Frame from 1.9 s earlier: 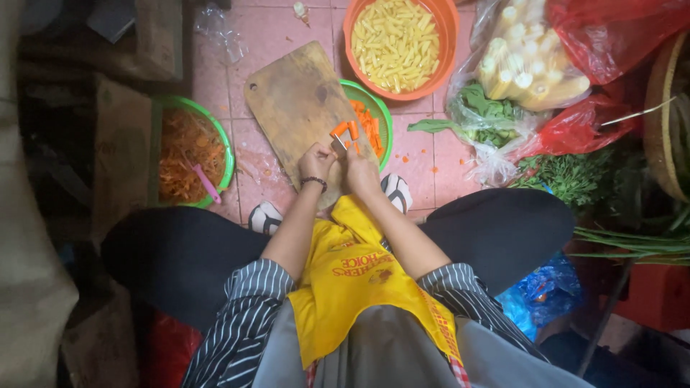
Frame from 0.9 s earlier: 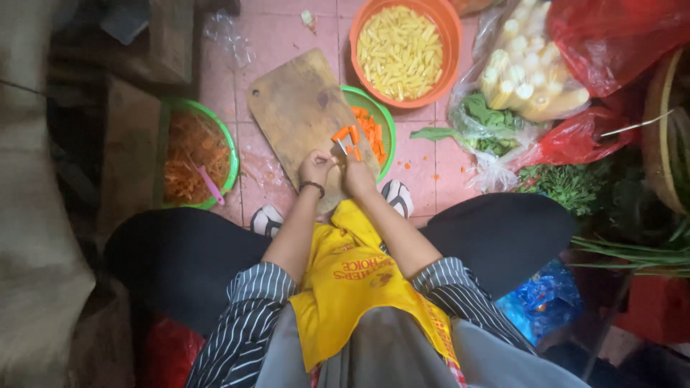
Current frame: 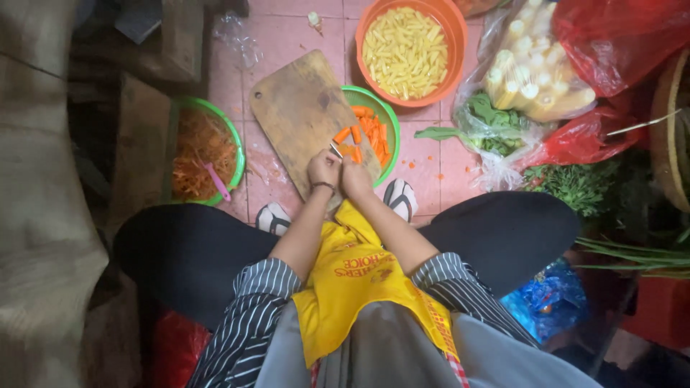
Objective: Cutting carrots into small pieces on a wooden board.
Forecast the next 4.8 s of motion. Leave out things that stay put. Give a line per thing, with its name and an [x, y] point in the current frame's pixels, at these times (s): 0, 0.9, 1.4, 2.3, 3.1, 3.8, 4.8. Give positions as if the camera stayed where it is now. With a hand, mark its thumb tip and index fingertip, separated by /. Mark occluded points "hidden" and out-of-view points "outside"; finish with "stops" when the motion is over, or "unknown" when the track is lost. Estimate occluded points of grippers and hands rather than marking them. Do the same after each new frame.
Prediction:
small broad-bladed knife: [335, 150] [329, 158] [331, 154] [331, 167] [343, 149] [338, 150] [333, 153]
left hand: [338, 159]/[336, 159] [332, 164]/[280, 142] [334, 168]/[287, 145] [319, 152]/[318, 139] [333, 160]/[321, 157] [335, 157]/[284, 135] [334, 159]/[284, 137]
right hand: [346, 168]/[348, 164] [341, 165]/[337, 158] [343, 162]/[341, 156] [338, 181]/[346, 177] [342, 156]/[350, 154] [343, 154]/[346, 150] [335, 153]/[343, 151]

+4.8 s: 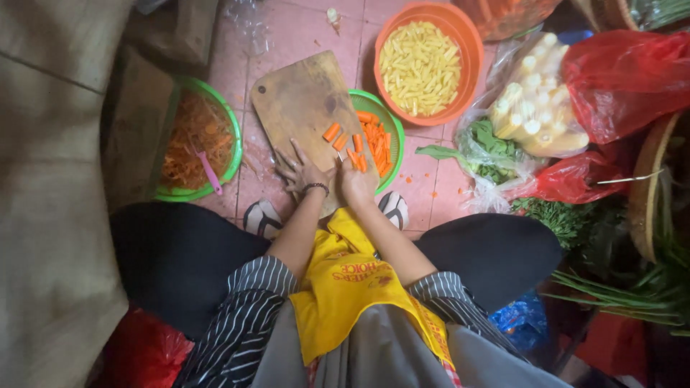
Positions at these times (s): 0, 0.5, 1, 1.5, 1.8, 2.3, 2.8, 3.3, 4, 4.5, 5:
small broad-bladed knife: [340, 163] [350, 164] [353, 167] [349, 161] [349, 158] [348, 164] [345, 161] [341, 169] [341, 169] [353, 170] [374, 160]
carrot chunk: [341, 142] [341, 142] [327, 160] [338, 166] [340, 165] [342, 168] [338, 168] hidden hidden [336, 179] [343, 174]
left hand: [337, 167]/[289, 138] [333, 161]/[322, 144] [328, 149]/[318, 148] [337, 171]/[335, 163] [339, 171]/[339, 162] [341, 163]/[342, 164] [336, 169]/[336, 166] [335, 165]/[334, 169] [332, 164]/[333, 173] [336, 176]/[329, 171] [344, 182]/[342, 169]
right hand: [342, 163]/[350, 162] [349, 172]/[358, 169] [353, 176]/[361, 172] [348, 171]/[356, 169] [350, 168]/[356, 165] [349, 167]/[355, 161] [343, 172]/[353, 171] [349, 165]/[352, 156] [345, 176]/[349, 170] [352, 178]/[360, 176] [374, 168]/[382, 166]

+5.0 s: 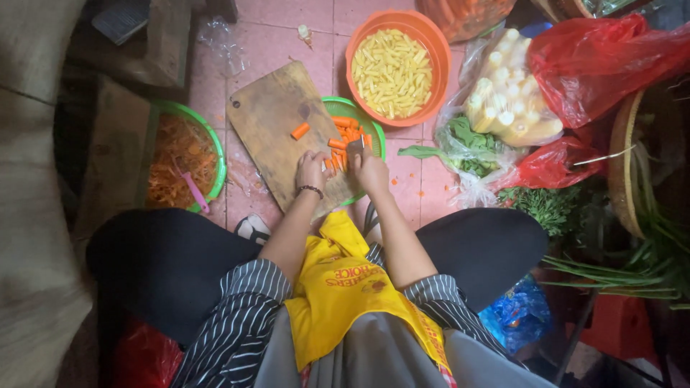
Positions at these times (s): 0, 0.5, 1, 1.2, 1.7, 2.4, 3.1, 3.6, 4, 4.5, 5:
small broad-bladed knife: [357, 148] [346, 154] [349, 153] [361, 146] [330, 176] [334, 157] [327, 159] [337, 155] [326, 154] [318, 159] [326, 161]
carrot chunk: [337, 143] [337, 143] [337, 143] [337, 143] [324, 147] [323, 162] [324, 165] [330, 170] [326, 167] stops
left hand: [330, 172]/[327, 159] [335, 167]/[327, 157] [328, 169]/[321, 158] [328, 162]/[327, 148] [319, 151]/[325, 141] [326, 165]/[325, 159] [326, 163]/[324, 163] [329, 162]/[329, 168] [327, 169]/[278, 145] stops
right hand: [357, 155]/[365, 153] [347, 162]/[355, 161] [348, 160]/[357, 160] [361, 155]/[369, 151] [338, 186]/[340, 177] [339, 170]/[344, 165] [338, 171]/[339, 166] [338, 167]/[347, 164] [337, 168]/[338, 163] [328, 169]/[329, 165] [331, 169]/[336, 167]

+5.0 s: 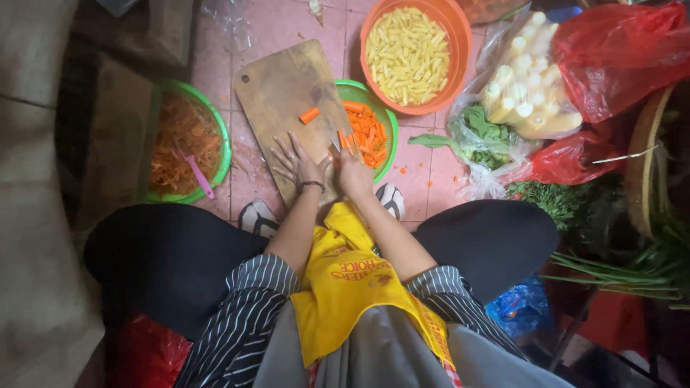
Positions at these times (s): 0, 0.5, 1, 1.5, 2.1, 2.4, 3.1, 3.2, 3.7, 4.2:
small broad-bladed knife: [334, 152] [334, 146] [379, 131] [339, 179] [343, 147] [339, 144] [341, 141] [341, 141] [347, 154] [372, 140]
carrot chunk: [309, 115] [309, 115] [309, 115] [309, 115] [309, 115] [309, 115] [309, 115] [309, 115] [309, 115] [325, 142]
left hand: [330, 160]/[287, 131] [309, 151]/[266, 132] [314, 158]/[271, 127] [327, 138]/[324, 130] [329, 154]/[328, 151] [332, 153]/[332, 152] [329, 151]/[332, 148] [332, 150]/[332, 147] [323, 145]/[322, 140] [321, 145]/[321, 136]
right hand: [339, 161]/[345, 159] [341, 157]/[343, 157] [376, 143]/[386, 138] [348, 188]/[352, 180] [349, 160]/[352, 158] [346, 157]/[347, 154] [350, 157]/[351, 147] [349, 159]/[350, 153] [351, 164]/[359, 158] [375, 151]/[380, 151]

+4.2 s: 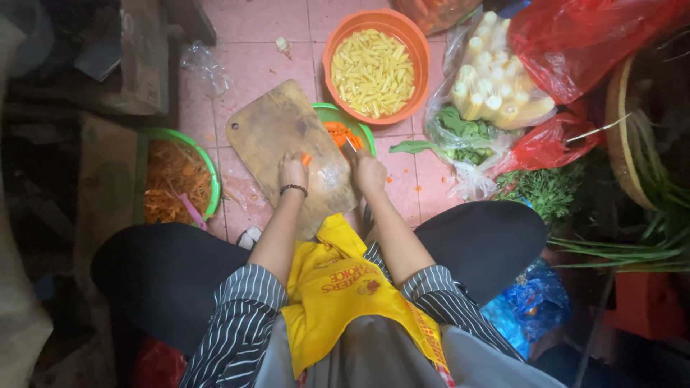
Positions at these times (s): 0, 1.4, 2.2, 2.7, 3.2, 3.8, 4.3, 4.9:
small broad-bladed knife: [349, 150] [313, 161] [312, 161] [327, 159] [316, 162] [316, 163] [336, 165] [332, 154]
carrot chunk: [305, 160] [314, 169] [314, 169] [317, 170] [320, 171] [316, 175] [317, 148] [318, 168]
left hand: [303, 163]/[302, 154] [318, 167]/[314, 166] [317, 169]/[312, 169] [320, 174]/[319, 181] [318, 175]/[274, 154] [315, 178]/[284, 161] [316, 145]/[312, 142] [314, 167]/[312, 162]
right hand: [353, 160]/[359, 159] [327, 173]/[326, 168] [328, 173]/[327, 168] [332, 171]/[337, 167] [324, 174]/[326, 171] [326, 168]/[329, 164] [340, 172]/[348, 171] [334, 164]/[341, 158]

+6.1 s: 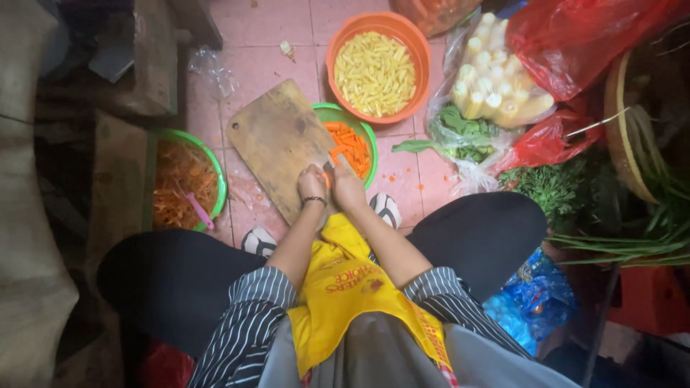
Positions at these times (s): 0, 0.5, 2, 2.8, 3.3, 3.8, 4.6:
wooden cutting board: [284, 151] [284, 151] [284, 151] [284, 151] [284, 151] [279, 163] [271, 184]
small broad-bladed knife: [329, 169] [326, 168] [325, 169] [325, 172] [323, 174] [306, 188] [325, 178]
left hand: [318, 177]/[319, 173] [322, 172]/[321, 174] [318, 179]/[317, 175] [315, 180]/[316, 176] [317, 172]/[318, 174] [281, 189]/[239, 193] [262, 207]/[230, 210]
right hand: [335, 174]/[339, 171] [331, 171]/[333, 174] [330, 177]/[332, 175] [329, 178]/[335, 177] [328, 179]/[332, 179] [314, 195]/[316, 188] [326, 179]/[324, 177]

